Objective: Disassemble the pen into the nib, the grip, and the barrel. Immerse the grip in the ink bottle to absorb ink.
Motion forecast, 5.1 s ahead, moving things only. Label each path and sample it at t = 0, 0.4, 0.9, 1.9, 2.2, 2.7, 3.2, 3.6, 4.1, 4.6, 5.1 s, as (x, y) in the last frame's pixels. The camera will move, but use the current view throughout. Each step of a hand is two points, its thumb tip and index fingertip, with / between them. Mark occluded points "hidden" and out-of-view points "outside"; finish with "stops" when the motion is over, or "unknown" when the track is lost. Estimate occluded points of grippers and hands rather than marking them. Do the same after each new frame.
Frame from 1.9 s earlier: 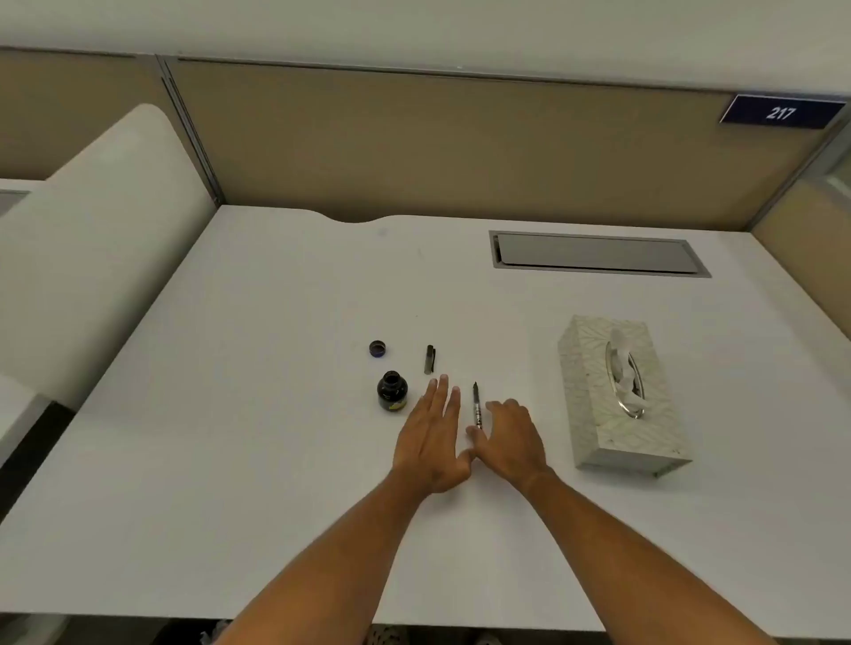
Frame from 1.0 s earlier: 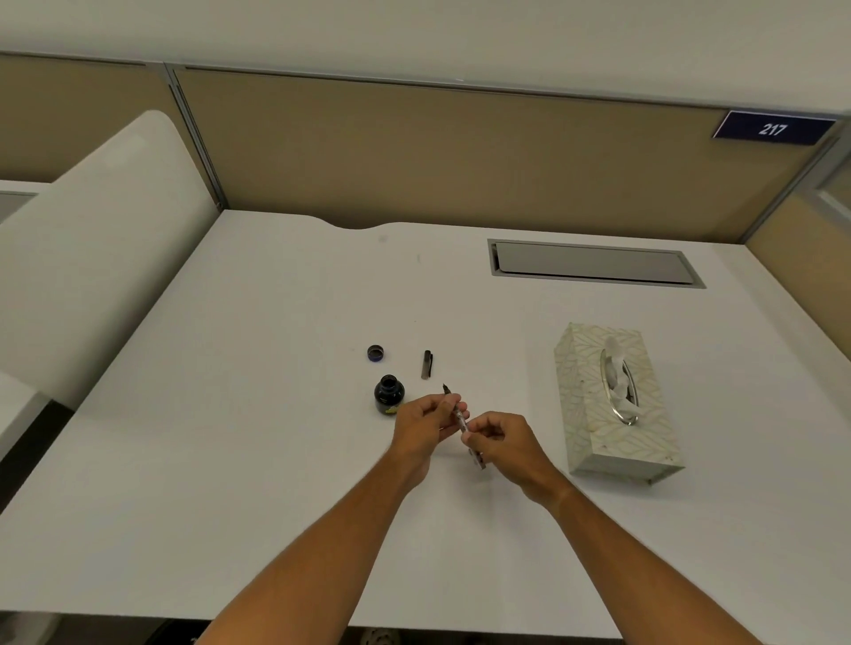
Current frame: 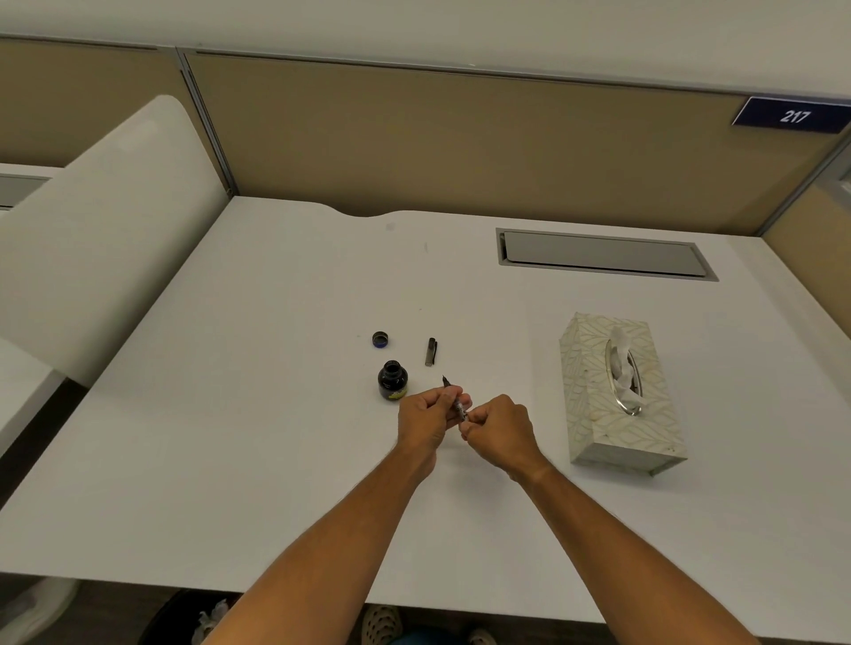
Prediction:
pen grip with nib and red-tipped converter: (456, 400) (449, 397) (447, 397) (446, 396) (446, 396) (445, 394) (441, 389) (441, 395) (439, 400) (435, 381) (414, 355)
clear pen barrel: (467, 422) (472, 430) (464, 422) (469, 424) (468, 423) (468, 422) (494, 423) (479, 415) hidden hidden hidden
left hand: (455, 392)/(462, 391) (446, 386)/(454, 389) (443, 385)/(448, 388) (440, 382)/(446, 386) (440, 381)/(446, 385) (438, 380)/(443, 382) (430, 369)/(435, 372) (431, 374)/(436, 379) (425, 378)/(432, 382) (413, 364)/(427, 372) (396, 373)/(388, 358)
right hand: (461, 424)/(464, 435) (461, 414)/(459, 429) (456, 424)/(458, 422) (456, 422)/(461, 418) (457, 419)/(459, 420) (458, 425)/(462, 421) (490, 430)/(492, 429) (475, 422)/(480, 423) (449, 413)/(455, 391) (432, 389)/(428, 371) (417, 351)/(416, 349)

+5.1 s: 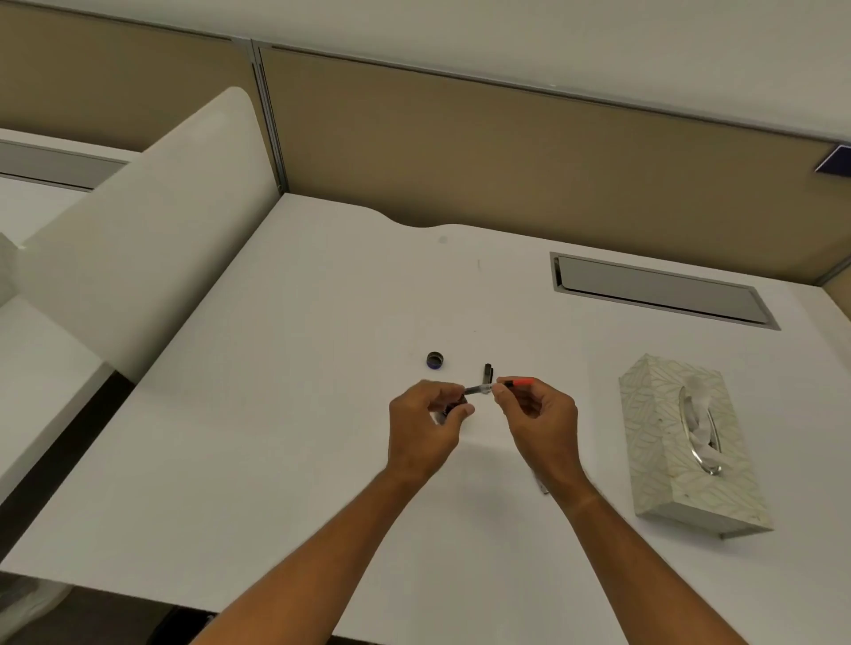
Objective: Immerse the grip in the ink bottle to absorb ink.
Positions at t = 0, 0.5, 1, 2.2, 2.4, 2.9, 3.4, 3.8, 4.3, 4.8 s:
pen grip with nib and red-tipped converter: (489, 388) (477, 385) (472, 387) (468, 390) stops
left hand: (471, 406)/(463, 389) (474, 391)/(469, 380) stops
right hand: (498, 386)/(496, 384) (482, 379)/(486, 379) (483, 383)/(488, 374) (475, 383)/(479, 374) (473, 384)/(478, 374) (476, 386)/(478, 368) (477, 384)/(481, 375) (480, 385)/(480, 376) (478, 385)/(480, 374) (478, 387)/(478, 367)

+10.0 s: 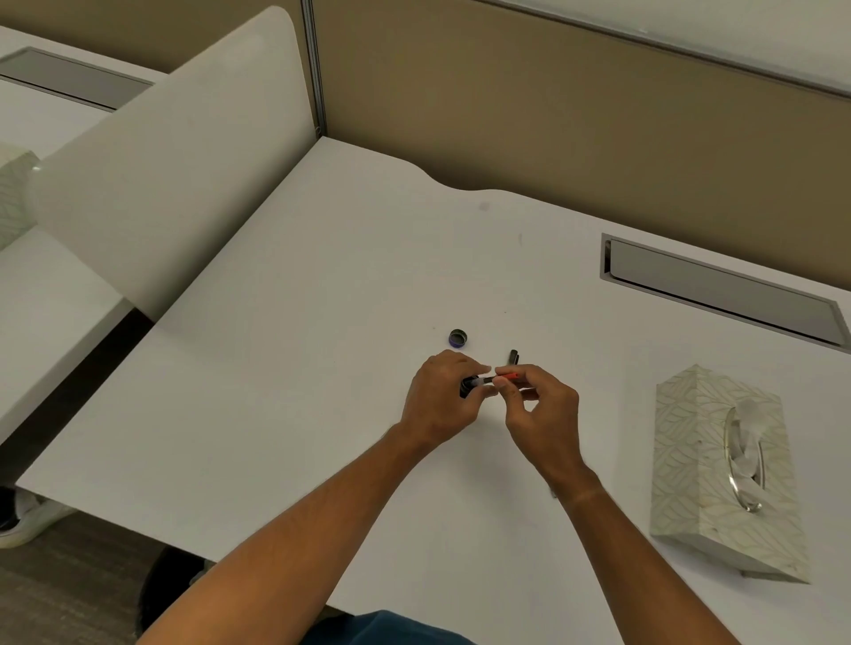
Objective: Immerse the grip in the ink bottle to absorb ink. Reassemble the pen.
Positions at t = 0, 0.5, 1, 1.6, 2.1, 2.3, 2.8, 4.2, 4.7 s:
pen grip with nib and red-tipped converter: (492, 379) (509, 376) (517, 379) (519, 380) (520, 379) (520, 375) (514, 380) (547, 393) (545, 429)
left hand: (492, 386)/(484, 367) (499, 414)/(470, 337) (498, 419)/(468, 335) (492, 423)/(461, 338) (491, 424)/(458, 341) (492, 425)/(458, 341) (490, 426)/(457, 343) (494, 415)/(482, 391) (529, 425)/(531, 427)
right hand: (502, 379)/(498, 372) (526, 373)/(522, 368) (535, 380)/(529, 373) (543, 373)/(540, 376) (543, 368)/(540, 376) (541, 366)/(537, 371) (533, 374)/(531, 375) (578, 398)/(569, 402) (567, 453)/(558, 446)

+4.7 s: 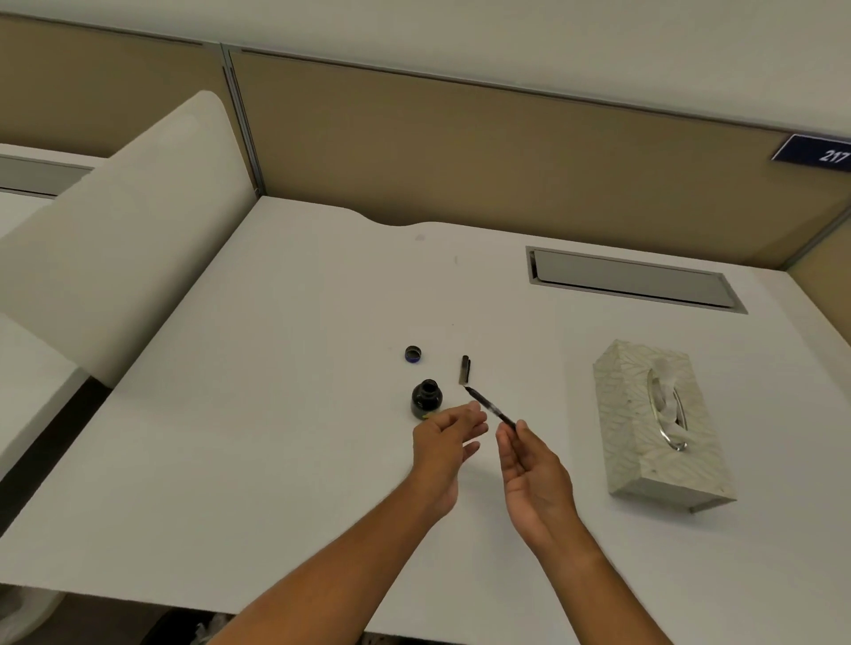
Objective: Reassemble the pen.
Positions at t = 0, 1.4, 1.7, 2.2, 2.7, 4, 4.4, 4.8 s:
pen grip with nib and red-tipped converter: (496, 411) (498, 406) (501, 392) (503, 397) (510, 403) (496, 393) (507, 410) (511, 420)
left hand: (481, 410)/(484, 412) (490, 382)/(496, 386) (490, 367)/(496, 371) (496, 375)/(500, 378) (508, 385)/(510, 391) (487, 368)/(489, 373) (503, 387)/(505, 393) (508, 395)/(509, 401)
right hand: (517, 427)/(510, 424) (528, 456)/(526, 450) (538, 454)/(537, 449) (532, 452)/(531, 446) (527, 437)/(525, 434) (532, 458)/(532, 452) (528, 452)/(527, 450) (526, 450)/(526, 454)

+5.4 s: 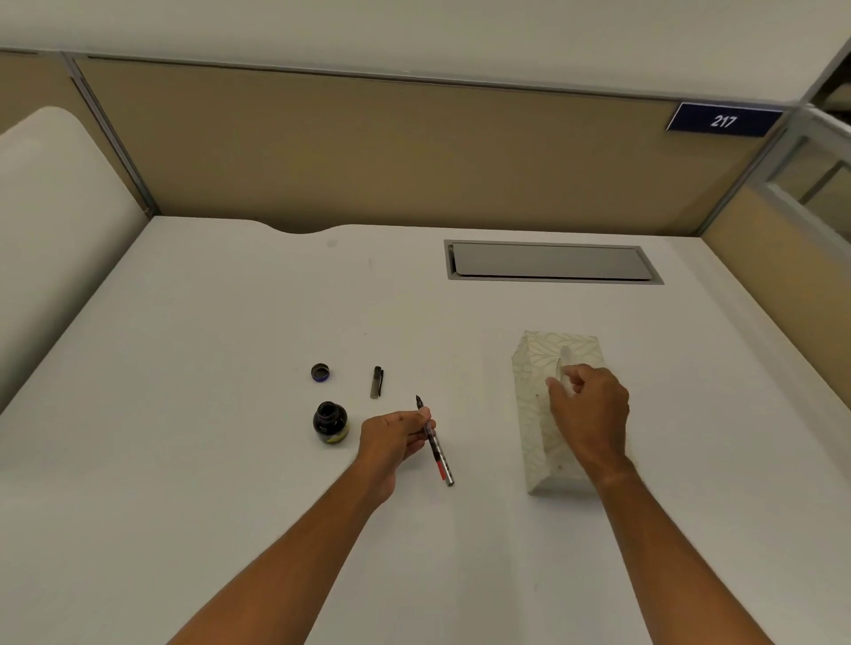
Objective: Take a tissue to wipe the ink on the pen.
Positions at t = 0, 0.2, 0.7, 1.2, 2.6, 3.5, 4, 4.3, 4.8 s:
white tissue: (565, 362) (579, 376) (580, 373) (590, 366) (427, 456) (421, 453) (419, 456) (417, 449) (419, 446)
right hand: (553, 383)/(567, 371) (571, 390)/(589, 371) (568, 381)/(580, 398) (591, 367)/(596, 365) (454, 416)/(442, 418) (437, 408)/(432, 401) (437, 409)/(431, 402) (451, 404)/(444, 401) (455, 413)/(448, 406)

